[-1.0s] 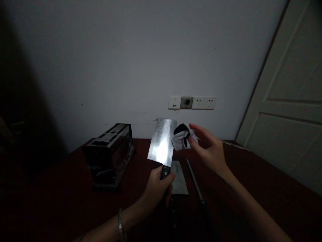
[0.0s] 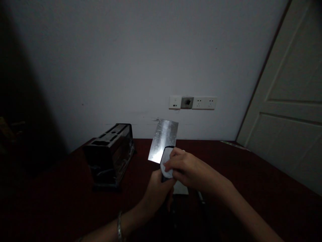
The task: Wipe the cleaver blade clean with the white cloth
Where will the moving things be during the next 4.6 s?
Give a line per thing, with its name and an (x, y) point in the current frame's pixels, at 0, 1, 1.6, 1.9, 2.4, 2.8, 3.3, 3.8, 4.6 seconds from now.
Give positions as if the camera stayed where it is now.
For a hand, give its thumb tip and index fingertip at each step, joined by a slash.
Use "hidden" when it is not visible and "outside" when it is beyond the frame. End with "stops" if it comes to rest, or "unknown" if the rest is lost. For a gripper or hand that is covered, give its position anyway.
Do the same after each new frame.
white cloth with black trim: (168, 162) (190, 164) (172, 168) (171, 168) (171, 169) (171, 169) (172, 169) hidden hidden
right hand: (177, 172)/(165, 175) (183, 160)/(175, 154) (171, 167)/(164, 165) (172, 167)/(169, 167) (176, 171)/(173, 173) (177, 172)/(173, 175) (173, 171)/(167, 168) unknown

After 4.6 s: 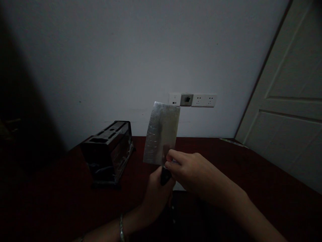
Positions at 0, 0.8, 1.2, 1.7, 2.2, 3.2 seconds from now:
white cloth with black trim: hidden hidden (164, 166) (172, 166) (191, 147) (177, 153)
right hand: (173, 169)/(171, 171) (175, 169)/(175, 171) (171, 168)/(169, 168) (178, 168)/(174, 169) (185, 138)/(185, 137) (175, 139)/(174, 139)

